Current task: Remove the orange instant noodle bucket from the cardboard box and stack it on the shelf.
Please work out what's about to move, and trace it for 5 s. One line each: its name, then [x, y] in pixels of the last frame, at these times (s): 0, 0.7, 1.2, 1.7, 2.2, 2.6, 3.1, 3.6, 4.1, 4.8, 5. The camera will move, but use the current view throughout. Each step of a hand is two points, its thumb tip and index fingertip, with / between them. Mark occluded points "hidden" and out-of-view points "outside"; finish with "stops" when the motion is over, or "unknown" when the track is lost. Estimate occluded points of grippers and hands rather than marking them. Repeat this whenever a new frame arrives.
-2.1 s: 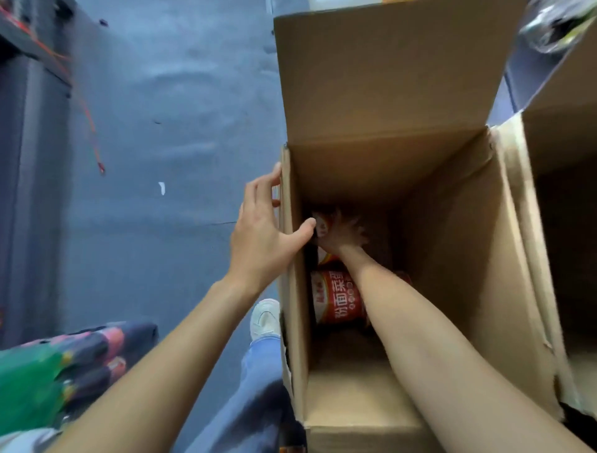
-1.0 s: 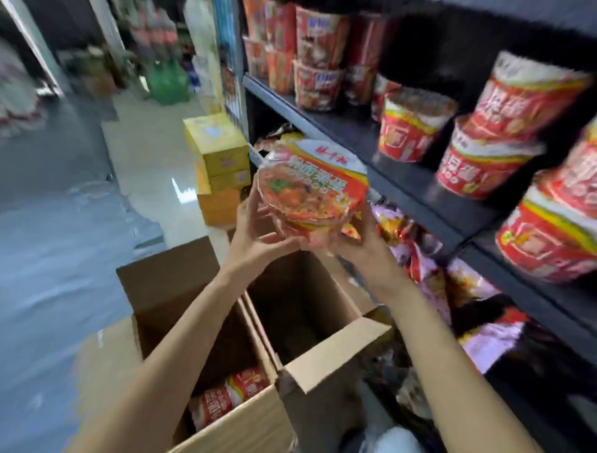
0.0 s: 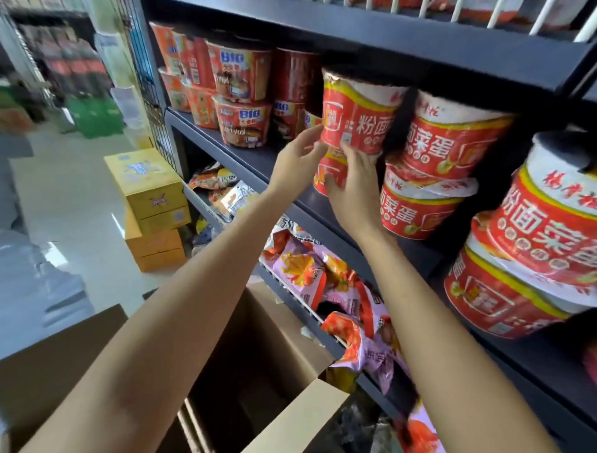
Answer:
red-orange instant noodle bucket: outside outside outside outside [114, 412] [163, 398] [323, 226] [356, 197] [358, 195] [364, 214] [364, 214]
left hand: [327, 145]/[328, 128] outside outside outside outside [127, 452]/[113, 403] [307, 276]/[263, 211] [332, 231]/[309, 185] [332, 213]/[319, 181] [121, 392]/[126, 376] outside
right hand: [327, 172]/[340, 142] outside outside outside outside/[151, 360] [145, 448]/[200, 356] [307, 266]/[367, 205] [363, 217]/[399, 191] [352, 228]/[389, 187] [182, 402]/[177, 401] outside

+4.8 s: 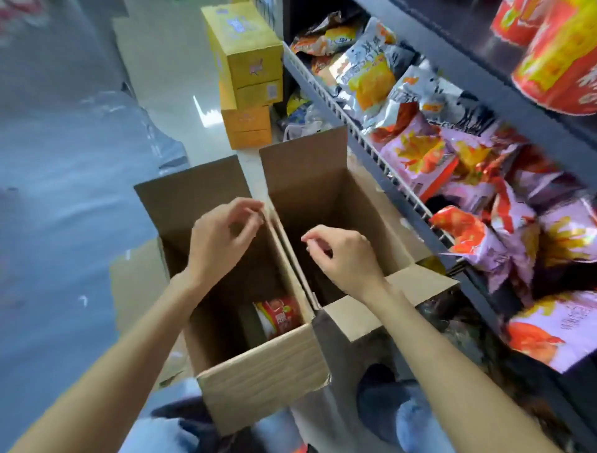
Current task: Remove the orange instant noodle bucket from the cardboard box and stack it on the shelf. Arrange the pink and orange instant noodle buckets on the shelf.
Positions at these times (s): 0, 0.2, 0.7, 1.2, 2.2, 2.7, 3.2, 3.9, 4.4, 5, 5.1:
red-orange instant noodle bucket: [278, 316] [278, 316] [264, 319] [247, 305] hidden hidden outside hidden hidden hidden hidden
left hand: [262, 215]/[263, 204] [187, 287]/[165, 264] [178, 292]/[165, 268] [179, 291]/[164, 269] outside/[585, 185] outside outside unknown
right hand: [310, 239]/[303, 239] [243, 288]/[239, 285] [244, 314]/[261, 299] [235, 308]/[245, 285] outside outside outside unknown

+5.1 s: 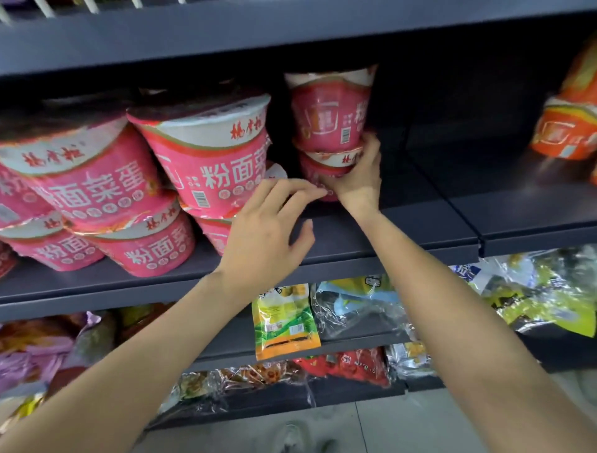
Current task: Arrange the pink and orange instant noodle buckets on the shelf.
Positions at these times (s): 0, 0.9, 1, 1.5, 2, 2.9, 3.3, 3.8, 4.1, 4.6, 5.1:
stack of two pink noodle buckets: [329, 133] [409, 143] [411, 144] [401, 141] [377, 118] [397, 115] [397, 114] [395, 115] [396, 115] [383, 108] [383, 108]
stack of two pink noodle buckets: [216, 173] [216, 173] [216, 173] [216, 173] [216, 173] [216, 173] [216, 173] [216, 173] [216, 173] [216, 173] [225, 181]
left hand: [308, 214]/[317, 185] [406, 137]/[339, 104] [440, 152]/[347, 110] [428, 138]/[358, 100] [390, 117]/[349, 95] [406, 115]/[363, 93] [407, 114]/[362, 95] [407, 116]/[369, 94] [409, 115]/[370, 96] [286, 236]/[292, 218] [230, 185]/[150, 147]
right hand: [313, 169]/[359, 134] [397, 193]/[468, 139] [397, 194]/[469, 139] [379, 198]/[456, 141] [359, 164]/[411, 135] [384, 163]/[429, 125] [386, 160]/[432, 127] [371, 160]/[432, 121] [370, 158]/[434, 125] [361, 221]/[359, 204] [231, 236]/[300, 164]

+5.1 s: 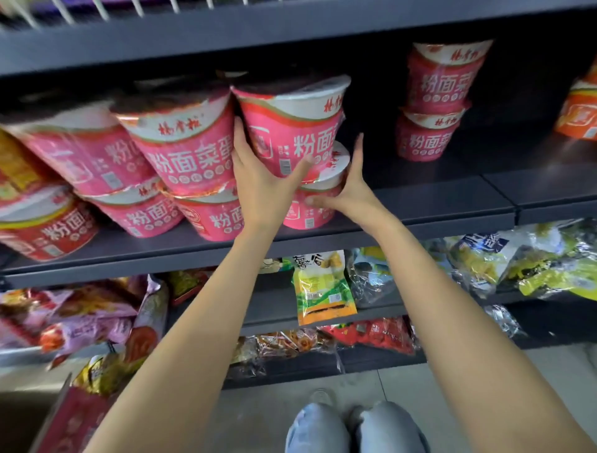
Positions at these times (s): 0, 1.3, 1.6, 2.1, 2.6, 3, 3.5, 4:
stack of two pink noodle buckets: [300, 154] [476, 131] stops
left hand: [313, 155]/[238, 123] [480, 134]/[434, 82] [508, 129]/[436, 84] [503, 128]/[432, 89] [507, 126]/[440, 87] [510, 125]/[441, 87] [388, 186]/[386, 155] [216, 199]/[202, 183]
right hand: [303, 203]/[358, 140] [447, 183]/[527, 145] [449, 185]/[533, 138] [460, 184]/[525, 136] [459, 179]/[529, 137] [460, 182]/[529, 139] [479, 198]/[485, 183] [264, 181]/[293, 138]

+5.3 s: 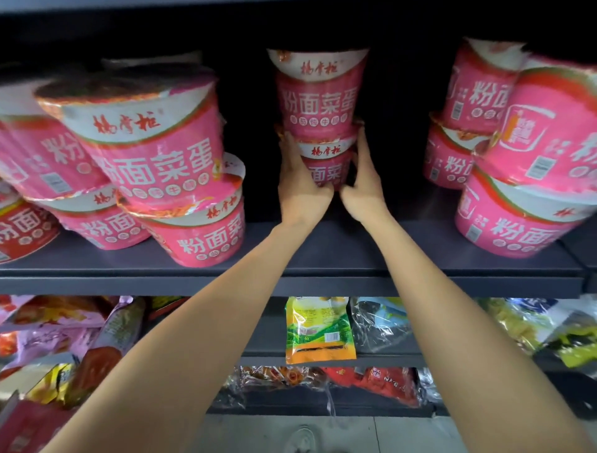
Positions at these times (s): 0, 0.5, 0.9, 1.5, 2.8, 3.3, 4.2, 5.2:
stack of two pink noodle buckets: [319, 117] [391, 117] [389, 117] [394, 115] [388, 119] [377, 98] stops
stack of two pink noodle buckets: [163, 173] [163, 173] [163, 173] [163, 173] [163, 173] [163, 173] [292, 167] [418, 159]
left hand: [337, 169]/[289, 126] [373, 168]/[353, 128] [362, 162]/[352, 123] [422, 118]/[350, 83] [377, 141]/[344, 122] [232, 244]/[243, 223] [288, 190]/[246, 152] [417, 181]/[371, 113]
right hand: [330, 169]/[358, 121] [395, 180]/[434, 127] [393, 181]/[431, 127] [361, 166]/[425, 124] [365, 172]/[411, 131] [327, 224]/[326, 190] [298, 233]/[351, 172] [381, 228]/[469, 181]

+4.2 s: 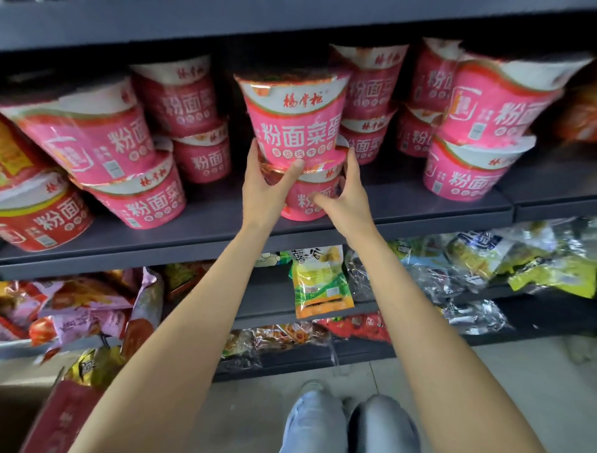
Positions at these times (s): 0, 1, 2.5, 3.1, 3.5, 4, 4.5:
stack of two pink noodle buckets: [298, 145] [393, 133] [394, 131] [393, 138] stops
stack of two pink noodle buckets: [191, 120] [191, 120] [191, 120] [191, 120] [191, 120] [195, 118] [228, 117]
left hand: [303, 159]/[263, 135] [394, 147]/[355, 98] [420, 137]/[358, 94] [376, 163]/[339, 118] [153, 207]/[149, 174] [132, 211]/[139, 184] [183, 196]/[197, 175]
right hand: [310, 194]/[345, 144] [371, 185]/[430, 146] [371, 189]/[440, 150] [398, 202]/[406, 175] [220, 194]/[216, 176] [179, 164]/[218, 124] [215, 154]/[252, 122]

